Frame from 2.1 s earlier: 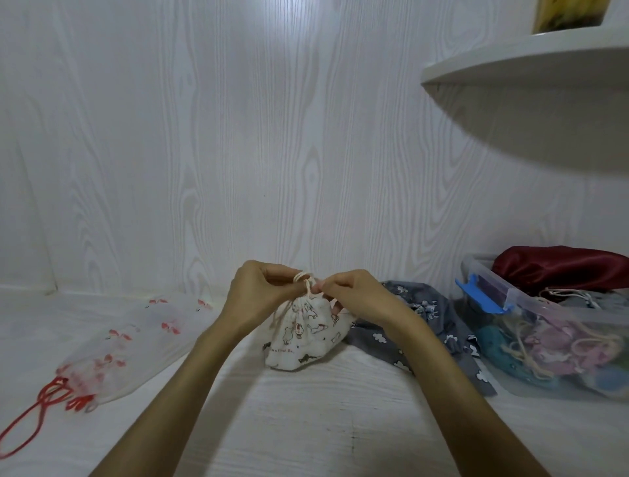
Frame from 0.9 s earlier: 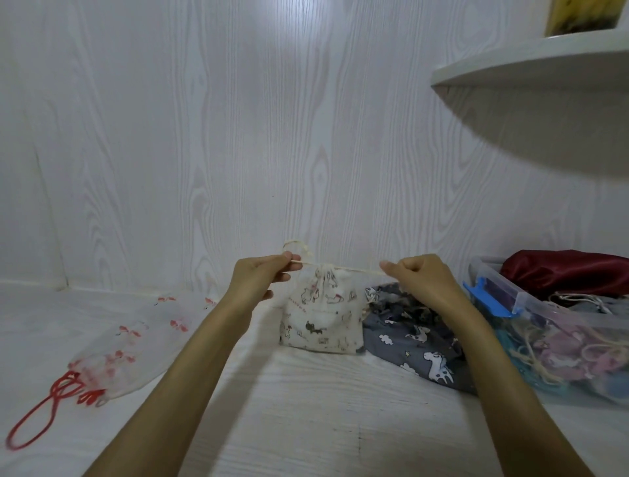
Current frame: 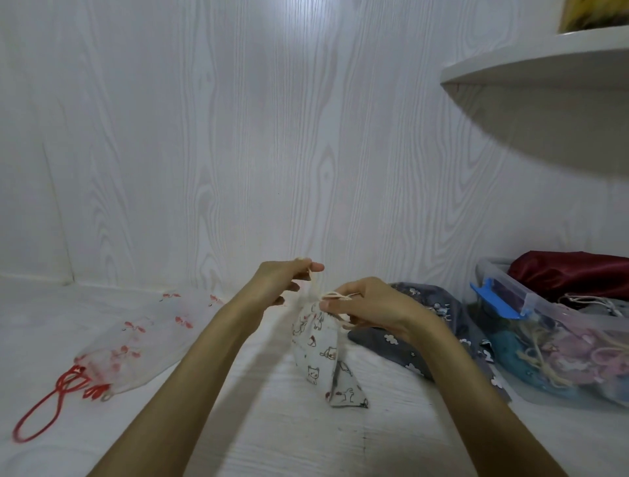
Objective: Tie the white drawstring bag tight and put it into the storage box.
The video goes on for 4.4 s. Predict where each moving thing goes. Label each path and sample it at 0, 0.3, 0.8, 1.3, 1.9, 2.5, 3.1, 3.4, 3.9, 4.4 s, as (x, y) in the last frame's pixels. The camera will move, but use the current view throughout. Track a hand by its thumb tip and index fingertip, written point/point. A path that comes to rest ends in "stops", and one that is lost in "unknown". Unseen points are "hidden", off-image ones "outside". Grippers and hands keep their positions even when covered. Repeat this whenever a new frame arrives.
white patterned drawstring bag: (323, 356) (323, 364) (322, 360) (335, 358) (336, 334) (331, 337) (335, 336) (334, 337) (323, 326) (340, 345)
left hand: (310, 257)/(325, 267) (325, 293)/(326, 311) (331, 286)/(337, 301) (344, 288)/(345, 318) (334, 279)/(337, 275) (326, 281)/(330, 268) (330, 260)/(332, 255) (332, 262)/(329, 258) (319, 262)/(320, 271) (309, 258)/(319, 272)
right hand: (317, 305)/(320, 305) (321, 300)/(321, 303) (365, 248)/(341, 262) (335, 259)/(320, 282) (347, 292)/(345, 298) (319, 280)/(319, 282) (336, 264)/(332, 268) (337, 265)/(330, 262) (341, 253)/(341, 262) (352, 255)/(351, 267)

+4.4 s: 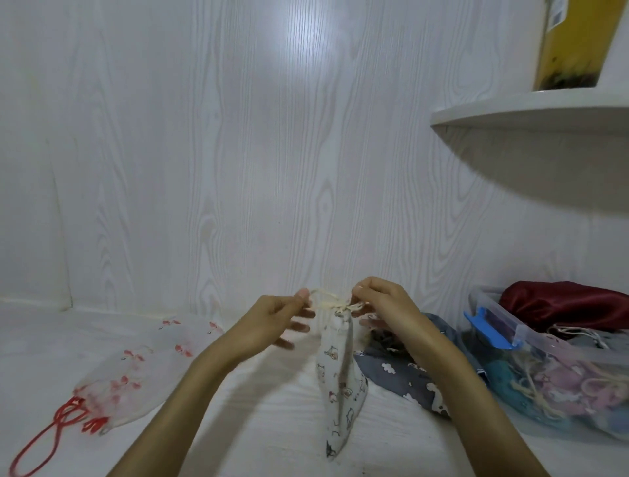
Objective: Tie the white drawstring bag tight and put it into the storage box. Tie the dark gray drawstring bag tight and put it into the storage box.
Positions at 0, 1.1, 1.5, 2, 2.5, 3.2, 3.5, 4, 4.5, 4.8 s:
white patterned drawstring bag: (339, 376) (552, 305) (567, 325) (560, 317) (597, 321) stops
dark gray patterned drawstring bag: (408, 367) (408, 367) (408, 367) (408, 367) (414, 354) (332, 397) (343, 411) (365, 417) (367, 441) (379, 425)
left hand: (309, 290)/(318, 302) (553, 325)/(548, 324) (583, 352)/(555, 350) (501, 296)/(516, 297) (401, 391)/(388, 406) (301, 404)/(280, 421) (307, 350)/(304, 352) (325, 372)/(315, 384) (314, 469)/(295, 461) (297, 401)/(289, 417)
right hand: (351, 286)/(349, 299) (618, 324)/(586, 291) (613, 360)/(602, 351) (601, 307)/(570, 294) (418, 403)/(407, 380) (373, 404)/(364, 401) (373, 395)/(384, 416) outside outside (484, 434)/(476, 463)

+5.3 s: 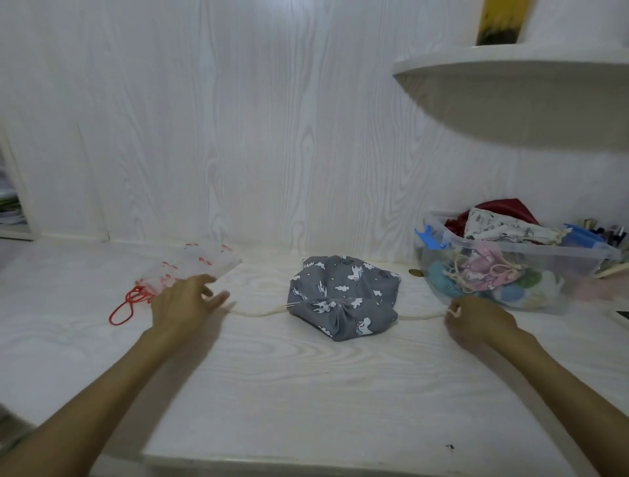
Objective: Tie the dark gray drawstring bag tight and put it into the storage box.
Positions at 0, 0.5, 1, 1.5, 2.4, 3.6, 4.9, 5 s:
dark gray patterned drawstring bag: (344, 296) (344, 300) (343, 290) (342, 294) (336, 293) (317, 246) (333, 260) (332, 264)
left hand: (228, 287)/(217, 278) (308, 321)/(299, 320) (287, 307)/(293, 287) (291, 307)/(291, 309) (297, 296)/(302, 320) (281, 186)/(291, 186) (336, 225)/(344, 242) (334, 228)/(343, 246)
right hand: (446, 313)/(451, 320) (368, 337)/(360, 330) (373, 357)/(364, 359) (363, 315)/(362, 315) (352, 316)/(353, 319) (327, 233)/(323, 237) (336, 242)/(323, 232) (328, 237)/(322, 237)

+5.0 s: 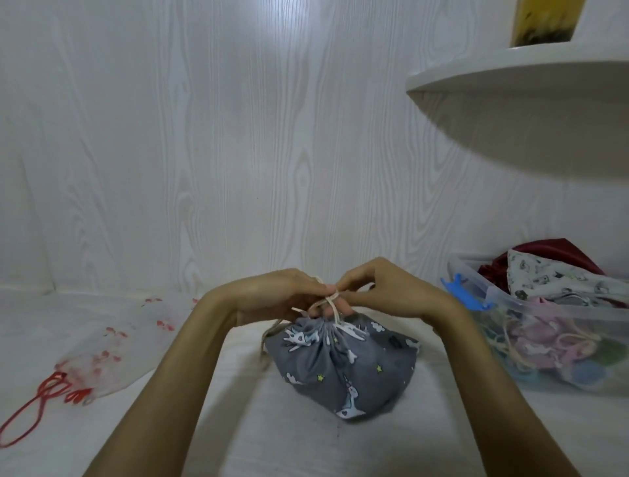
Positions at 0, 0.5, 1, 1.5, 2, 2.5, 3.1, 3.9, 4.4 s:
dark gray patterned drawstring bag: (342, 364) (340, 336) (338, 326) (337, 334) (337, 336) (339, 335) (338, 306) (337, 334) (335, 347)
left hand: (341, 287)/(354, 315) (321, 263)/(334, 279) (323, 274)/(330, 264) (327, 269)/(323, 262) (331, 265)/(329, 272) (324, 266)/(324, 268) (303, 244)/(311, 241) (297, 251)/(308, 255) (310, 255)/(325, 261)
right hand: (331, 298)/(323, 297) (350, 237)/(350, 253) (336, 252)/(329, 268) (325, 280)/(315, 284) (353, 260)/(354, 263) (351, 260)/(336, 250) (361, 250)/(363, 252) (325, 290)/(340, 301) (334, 300)/(343, 318)

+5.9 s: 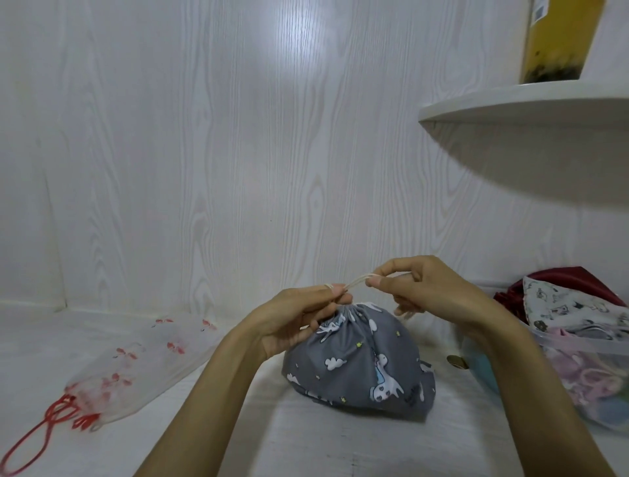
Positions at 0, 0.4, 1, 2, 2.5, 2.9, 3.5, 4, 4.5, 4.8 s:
dark gray patterned drawstring bag: (357, 361) (355, 355) (354, 366) (354, 363) (350, 354) (347, 344) (349, 356) (359, 389) (485, 288) (581, 291)
left hand: (343, 290)/(350, 292) (344, 300)/(348, 291) (334, 299)/(333, 288) (341, 293)/(345, 290) (324, 289)/(327, 290) (319, 282)/(322, 287) (317, 289)/(319, 294) (343, 401)/(330, 355) (433, 280)/(427, 263) (537, 281)/(522, 268)
right hand: (366, 278)/(366, 288) (349, 279)/(338, 285) (336, 307)/(333, 310) (348, 292)/(354, 298) (358, 289)/(363, 301) (369, 257)/(369, 295) (356, 295)/(364, 314) (371, 395)/(389, 356) (515, 290)/(510, 258) (602, 286)/(602, 271)

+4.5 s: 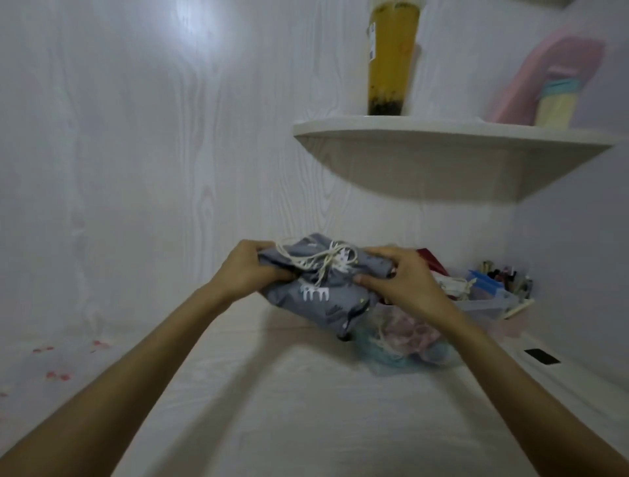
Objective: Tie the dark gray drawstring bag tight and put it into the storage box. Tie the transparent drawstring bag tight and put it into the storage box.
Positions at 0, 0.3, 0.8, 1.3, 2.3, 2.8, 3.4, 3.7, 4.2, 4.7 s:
dark gray patterned drawstring bag: (322, 282) (406, 273) (406, 290) (405, 287) (397, 286) stops
transparent bag with red drawstring: (44, 379) hidden hidden hidden outside (154, 380) (190, 372) (195, 376) (202, 378) (214, 385)
left hand: (297, 278)/(295, 263) (385, 266)/(380, 256) (386, 296)/(382, 303) (389, 296)/(393, 286) outside (153, 410)/(171, 391) (157, 384)/(164, 414) (169, 406)/(171, 418) (184, 394)/(190, 415) (149, 380)/(125, 404)
right hand: (353, 278)/(353, 253) (427, 264)/(429, 253) (425, 287)/(414, 279) (417, 285)/(402, 267) (35, 425)/(17, 395) (197, 391)/(197, 384) (218, 392)/(243, 407) (228, 399)/(231, 396) (258, 374)/(251, 380) (268, 372)/(270, 382)

